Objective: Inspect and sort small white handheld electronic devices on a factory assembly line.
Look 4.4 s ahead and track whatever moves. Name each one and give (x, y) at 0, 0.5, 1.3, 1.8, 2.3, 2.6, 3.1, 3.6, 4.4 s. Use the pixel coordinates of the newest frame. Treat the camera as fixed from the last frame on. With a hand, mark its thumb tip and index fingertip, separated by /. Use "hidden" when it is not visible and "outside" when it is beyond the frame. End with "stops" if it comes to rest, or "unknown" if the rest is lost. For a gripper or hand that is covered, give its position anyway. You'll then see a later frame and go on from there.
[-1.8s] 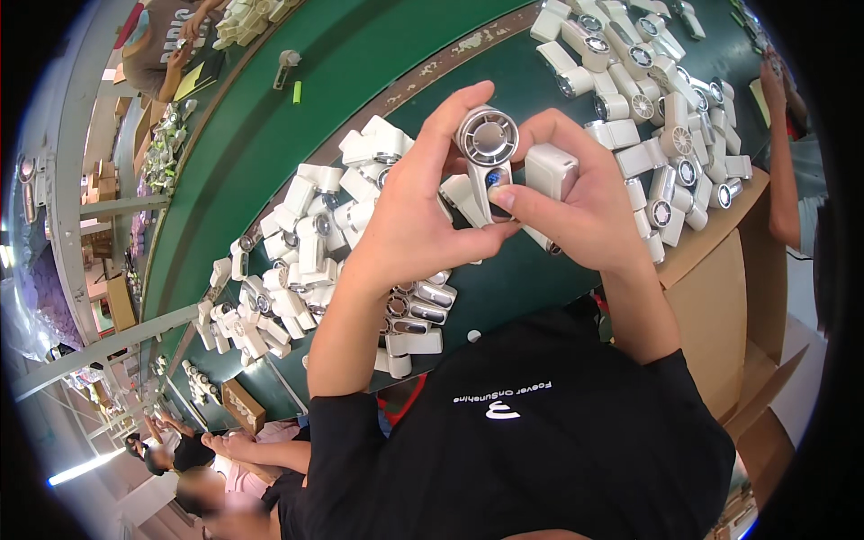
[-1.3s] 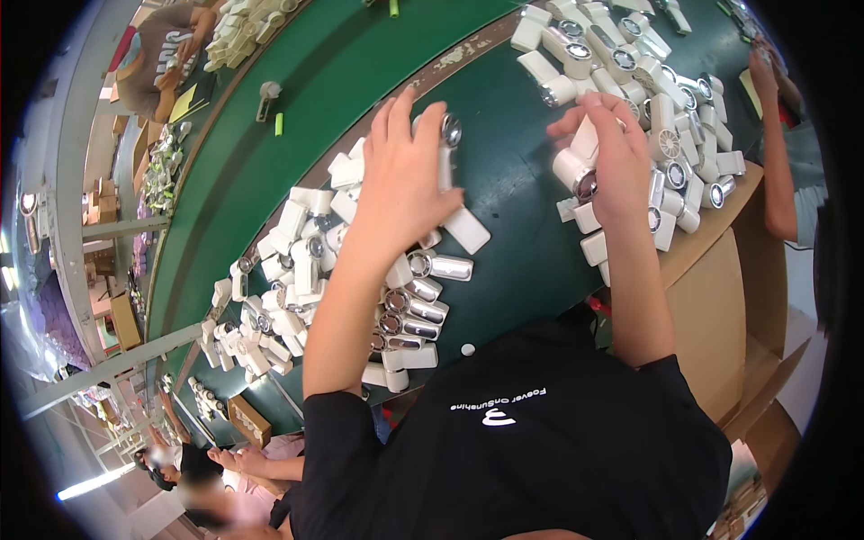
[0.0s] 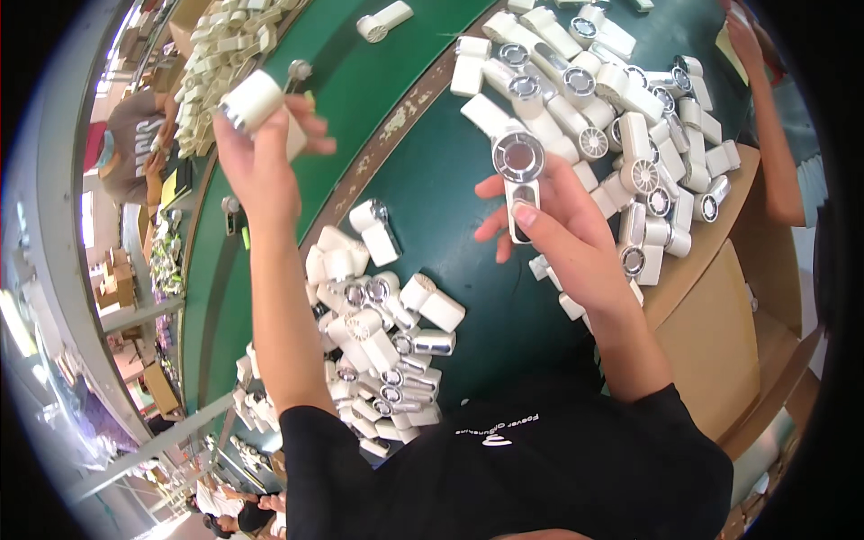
white handheld fan: (520, 181) (468, 280) (449, 323) (440, 325) (436, 324) (440, 293) (423, 284) (436, 294) (436, 294)
white handheld fan: (263, 111) (366, 327) (374, 358) (368, 366) (368, 357) (380, 329) (396, 250) (388, 235) (388, 235)
white handheld fan: (385, 20) (385, 20) (385, 20) (385, 20) (385, 20) (385, 20) (385, 20) (356, 79) (326, 105)
white handheld fan: (470, 65) (470, 65) (470, 65) (470, 65) (470, 65) (470, 65) (470, 65) (477, 67) (427, 160)
left hand: (288, 104)/(273, 86) (407, 323)/(339, 235) (419, 342)/(352, 255) (415, 344)/(345, 256) (418, 340)/(349, 253) (421, 313)/(356, 234) (400, 231)/(420, 213) (343, 57)/(317, 90) (318, 105)/(307, 104)
right hand: (520, 210)/(510, 147) (482, 298)/(463, 182) (474, 318)/(449, 210) (467, 321)/(441, 209) (463, 322)/(438, 211) (459, 296)/(444, 194) (439, 282)/(433, 258) (480, 41)/(513, 29) (411, 161)/(405, 122)

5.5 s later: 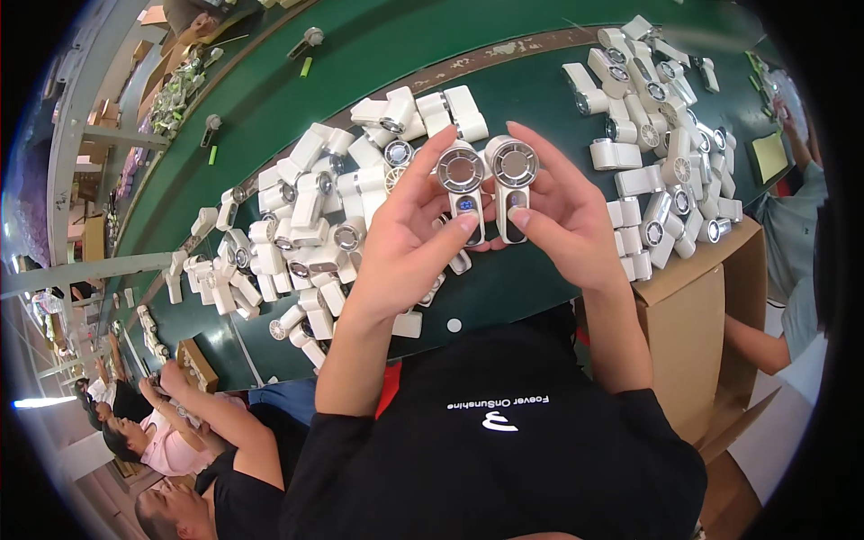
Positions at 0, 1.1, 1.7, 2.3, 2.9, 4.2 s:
white handheld fan: (463, 190) (467, 181) (480, 48) (476, 76) (453, 79) (453, 79)
white handheld fan: (512, 186) (515, 179) (528, 154) (512, 181) stops
white handheld fan: (585, 88) (585, 88) (585, 88) (575, 86) (579, 83) (521, 164)
white handheld fan: hidden hidden outside outside (394, 12) (448, 166)
left hand: (470, 218)/(445, 131) (479, 212)/(457, 129) (484, 77)/(473, 47) (479, 65)/(466, 63) (393, 18)/(377, 5) (478, 201)/(457, 116)
right hand: (515, 212)/(510, 128) (521, 210)/(513, 127) (524, 176)/(533, 131) (568, 114)/(594, 101) (581, 98)/(580, 70) (525, 194)/(527, 107)

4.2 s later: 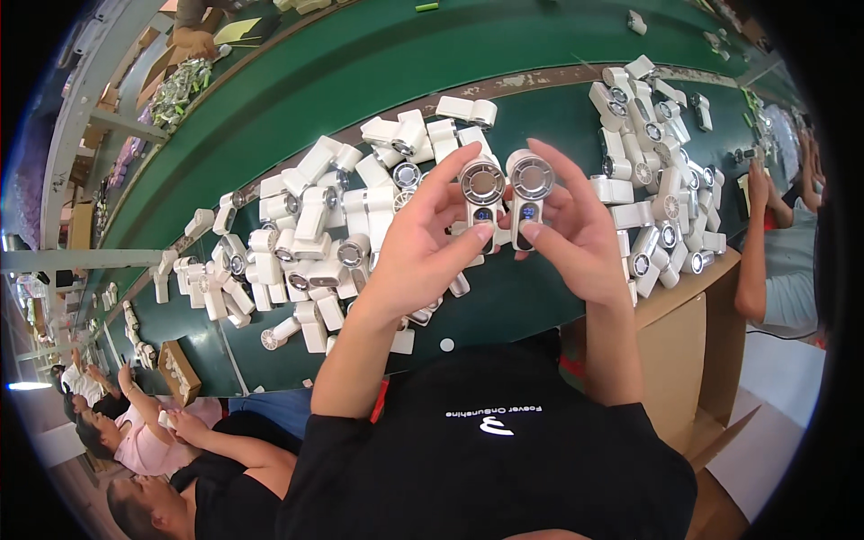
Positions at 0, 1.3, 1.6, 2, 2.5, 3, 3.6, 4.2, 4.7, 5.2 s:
white handheld fan: (528, 197) (533, 181) (547, 161) (528, 166) (523, 171) (528, 172) (516, 171) (510, 197) stops
white handheld fan: (482, 201) (483, 187) (487, 191) (464, 191) (451, 184) (376, 126) (535, 115) (482, 114) (464, 122) (468, 128)
left hand: (486, 229)/(472, 147) (487, 216)/(469, 136) (488, 220)/(469, 132) (475, 219)/(449, 127) (474, 213)/(435, 111) (406, 157)/(350, 63) (526, 127)/(533, 110) (468, 163)/(484, 111) (452, 178)/(466, 121) (460, 186)/(479, 129)
right hand: (530, 225)/(537, 143) (534, 206)/(538, 130) (543, 175)/(550, 136) (524, 182)/(532, 147) (524, 178)/(530, 139) (516, 196)/(538, 155) (485, 204)/(527, 159) (466, 172)/(498, 114) (451, 182)/(476, 122) (461, 193)/(488, 128)

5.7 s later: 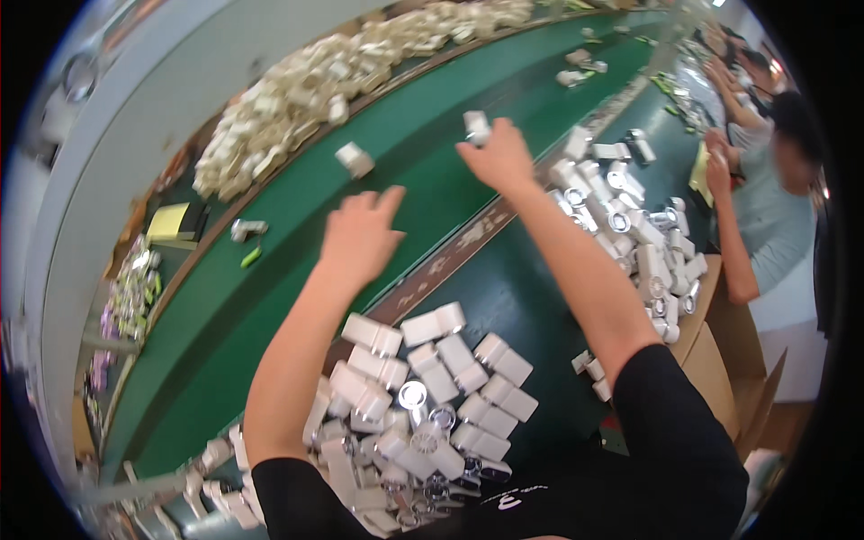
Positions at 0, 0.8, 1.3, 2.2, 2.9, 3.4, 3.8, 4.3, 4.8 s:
white handheld fan: (371, 333) (371, 333) (371, 333) (371, 333) (371, 333) (371, 333) (371, 333) (368, 322) (387, 326)
white handheld fan: (355, 159) (320, 213) (383, 410) (498, 420) (496, 416) (489, 361) (481, 282) (462, 302) (460, 310)
white handheld fan: (477, 128) (627, 270) (576, 390) (574, 445) (559, 434) (555, 354) (530, 330) (500, 333) (471, 336)
left hand: (394, 236)/(396, 190) (330, 226)/(318, 206) (379, 406)/(311, 348) (507, 431)/(458, 356) (506, 429)/(464, 354) (498, 376)/(474, 311) (500, 303)/(488, 277) (396, 310)/(372, 299) (412, 332)/(386, 303)
right hand: (462, 146)/(498, 129) (608, 240)/(589, 218) (506, 363)/(487, 313) (543, 415)/(521, 334) (538, 415)/(515, 336) (533, 359)/(529, 295) (513, 332)/(518, 288) (471, 313)/(462, 266) (458, 331)/(447, 288)

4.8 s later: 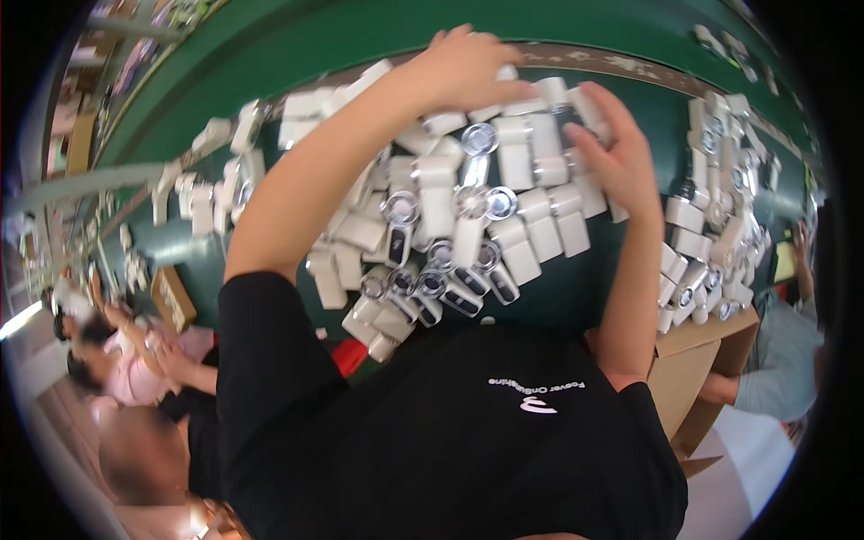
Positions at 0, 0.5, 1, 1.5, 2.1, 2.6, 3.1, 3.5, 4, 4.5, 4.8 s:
white handheld fan: (506, 74) (420, 168) (328, 285) (322, 278) hidden hidden hidden hidden hidden hidden hidden
white handheld fan: (589, 111) (534, 96) (544, 95) (530, 99) (517, 109) (510, 114) stops
white handheld fan: (588, 134) (560, 116) stops
white handheld fan: hidden hidden hidden hidden outside outside (422, 14) outside outside stops
white handheld fan: (707, 39) (707, 39) (707, 39) (707, 39) (707, 39) (674, 33) outside outside outside stops
left hand: (529, 95)/(513, 60) (513, 77)/(504, 51) (342, 313)/(300, 301) (424, 302)/(390, 284) (399, 321)/(363, 276) (354, 289)/(300, 236) (429, 24)/(392, 9) outside outside stops
right hand: (572, 127)/(586, 87) (549, 93)/(546, 65) (567, 80)/(565, 72) (541, 88)/(521, 71) (516, 92)/(504, 82) (687, 42)/(669, 1) outside outside outside stops

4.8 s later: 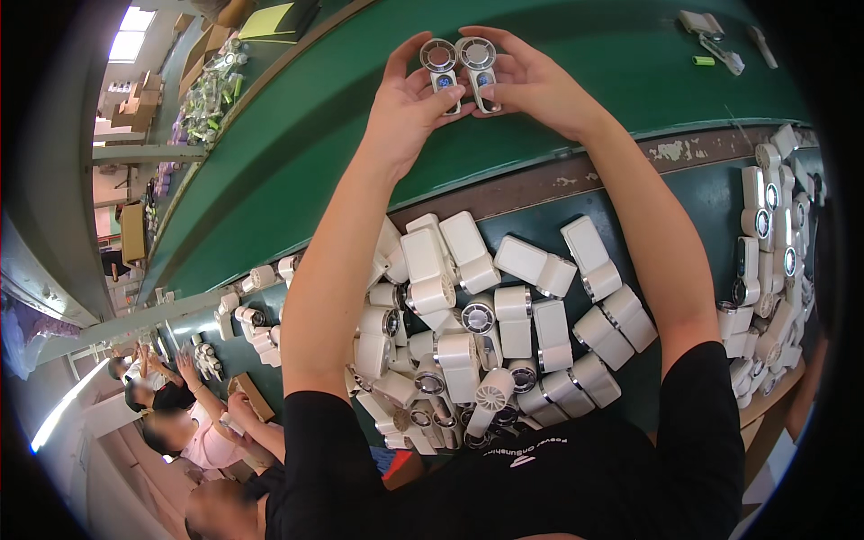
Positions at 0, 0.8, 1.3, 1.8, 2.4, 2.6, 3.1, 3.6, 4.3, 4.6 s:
white handheld fan: (441, 73) (487, 92) (536, 338) stops
white handheld fan: (479, 72) (670, 140) (633, 317) (633, 317) (633, 317) (633, 317) (633, 317) (633, 317) (633, 317) hidden
white handheld fan: (699, 22) (699, 22) (699, 22) (680, 25) outside (585, 12) outside (576, 8) (599, 23) (566, 313)
white handheld fan: hidden hidden (747, 37) (734, 29) (698, 1) (644, 36) (626, 32) (624, 37) (631, 51) (603, 250)
left hand: (461, 91)/(430, 40) (492, 138)/(488, 58) (573, 165)/(566, 143) (652, 24)/(676, 8) (604, 22)/outside (594, 50)/outside (583, 46)/outside (590, 52)/outside (600, 73)/outside (530, 305)/(577, 241)
right hand: (483, 91)/(463, 34) (654, 155)/(659, 94) (680, 100)/(685, 89) (724, 33)/(728, 15) (710, 7)/outside (682, 54)/outside (626, 68)/outside (629, 72)/outside (646, 97)/outside (607, 291)/(624, 223)

